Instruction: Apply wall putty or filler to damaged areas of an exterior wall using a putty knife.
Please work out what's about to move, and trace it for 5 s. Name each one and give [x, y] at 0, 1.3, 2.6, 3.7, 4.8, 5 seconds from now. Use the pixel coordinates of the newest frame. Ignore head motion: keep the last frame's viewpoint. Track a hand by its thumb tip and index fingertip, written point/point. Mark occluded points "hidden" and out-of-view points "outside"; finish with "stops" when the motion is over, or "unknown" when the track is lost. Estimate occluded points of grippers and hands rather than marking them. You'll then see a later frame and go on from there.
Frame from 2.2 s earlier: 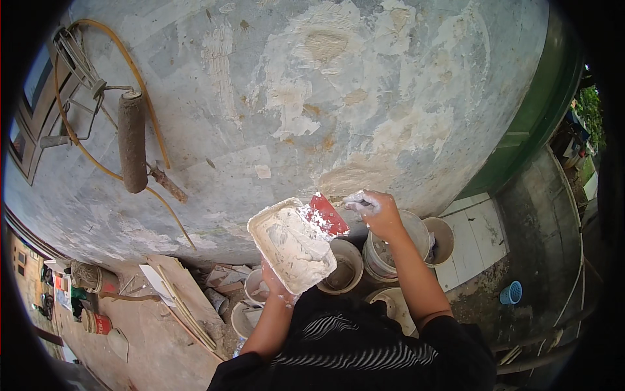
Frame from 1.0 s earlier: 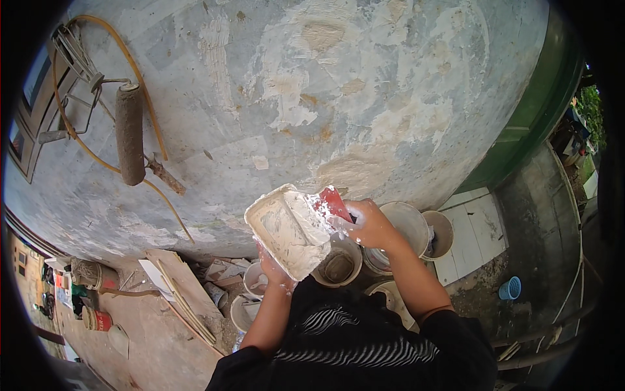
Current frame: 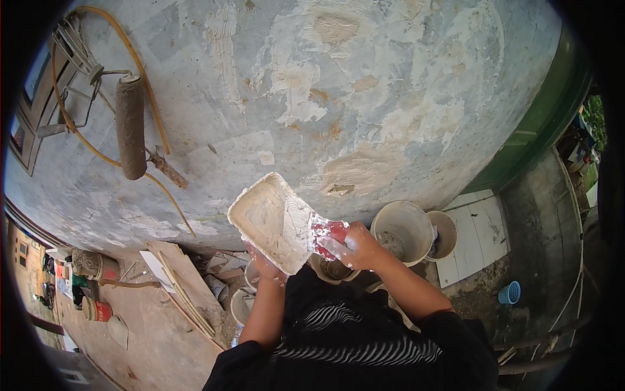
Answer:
rectangular plastic putty tub: [272, 224] hidden [258, 232] [260, 230] [265, 233] [267, 232]
red putty knife: [312, 231] [323, 237] [357, 198] [365, 191] [366, 190] [383, 176]
right hand: [326, 242]/[324, 240] [338, 237]/[329, 235] [368, 201]/[360, 199] [375, 186]/[369, 185] [370, 189]/[367, 187] [388, 179]/[384, 179]

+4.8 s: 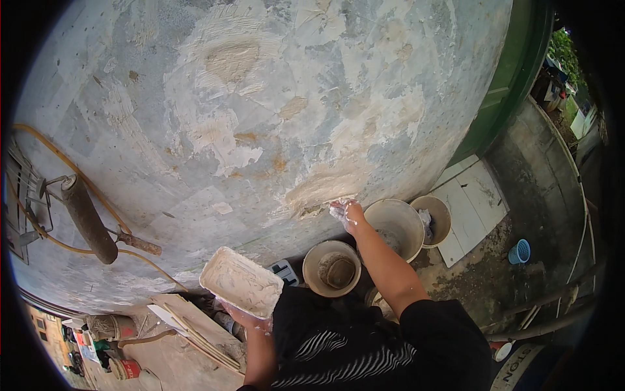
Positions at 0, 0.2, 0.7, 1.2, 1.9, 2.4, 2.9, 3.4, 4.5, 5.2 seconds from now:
rectangular plastic putty tub: [241, 282] [242, 282] [248, 283] [250, 283] [263, 281] [254, 286] [247, 283] [236, 277] [239, 286] [232, 299]
red putty knife: [339, 203] [352, 188] [344, 204] [329, 241] [312, 263] [306, 272] [293, 272] [289, 265] [350, 219] [319, 220]
left hand: [216, 300]/[226, 273] [220, 297]/[229, 272] [223, 297]/[234, 272] [225, 299]/[235, 273] [233, 302]/[246, 270] [228, 312]/[238, 275] [224, 308]/[234, 273] [219, 306]/[227, 271] [220, 309]/[227, 283] [218, 318]/[217, 299]
right hand: [343, 201]/[339, 200] [358, 190]/[353, 190] [345, 200]/[340, 201] [336, 250]/[330, 243] [330, 281]/[330, 260] [322, 281]/[320, 275] [309, 281]/[307, 279] [302, 269]/[296, 265] [357, 227]/[353, 224] [323, 220]/[319, 219]

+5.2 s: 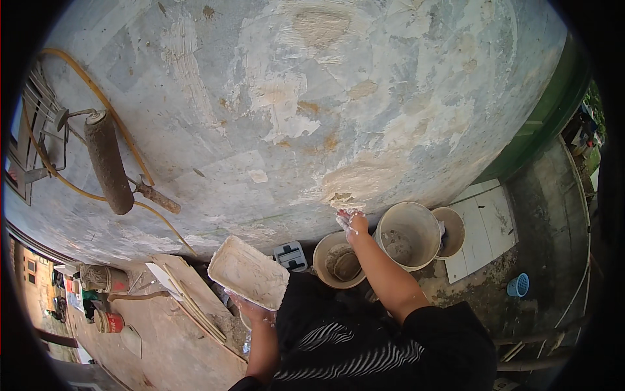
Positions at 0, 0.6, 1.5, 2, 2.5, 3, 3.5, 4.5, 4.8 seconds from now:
rectangular plastic putty tub: [248, 273] [250, 267] [252, 271] [270, 255] [287, 259] [287, 262] [280, 256] [287, 267] [290, 264]
red putty knife: [346, 208] [343, 200] [350, 207] [328, 229] [327, 226] [364, 202] [336, 259] [357, 222] [364, 217]
left hand: [230, 290]/[232, 269] [227, 285]/[235, 263] [229, 288]/[237, 264] [244, 267]/[254, 245] [257, 270]/[269, 248] [253, 272]/[273, 250] [250, 271]/[267, 243] [251, 277]/[271, 253] [254, 272]/[275, 249]
right hand: [349, 210]/[346, 208] [346, 196]/[342, 197] [349, 213]/[346, 210] [340, 229]/[333, 227] [337, 226]/[332, 223] [374, 206]/[370, 202] [357, 269]/[346, 257] [361, 242]/[361, 232] [374, 229]/[372, 219]

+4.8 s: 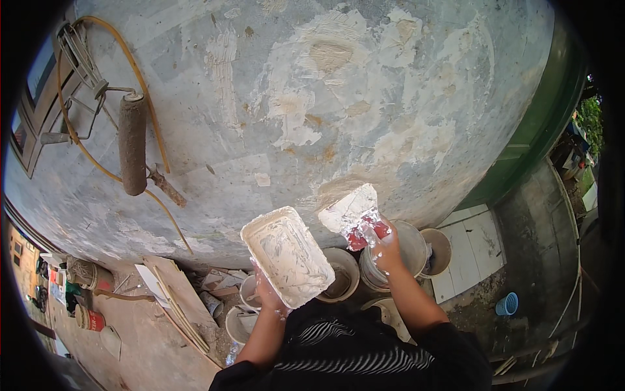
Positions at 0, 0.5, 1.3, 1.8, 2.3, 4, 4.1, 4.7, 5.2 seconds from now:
rectangular plastic putty tub: [287, 257] [304, 258] [314, 261] [298, 262] [307, 263] [309, 265] [306, 261] [297, 268] [302, 275]
red putty knife: [355, 216] [345, 230] [342, 236] [354, 219] [356, 218] [346, 233] [350, 230] [367, 210] [349, 212]
left hand: [253, 261]/[273, 243] [272, 259]/[293, 244] [279, 259]/[303, 246] [263, 260]/[285, 246] [276, 264]/[294, 250] [279, 263]/[298, 251] [277, 261]/[295, 249] [266, 261]/[293, 249] [272, 259]/[306, 248]
right hand: [364, 227]/[362, 218] [347, 249]/[352, 230] [349, 249]/[347, 233] [364, 228]/[359, 220] [367, 228]/[363, 218] [363, 236]/[360, 228] [365, 234]/[362, 227] [381, 215]/[378, 209] [364, 217]/[364, 210]

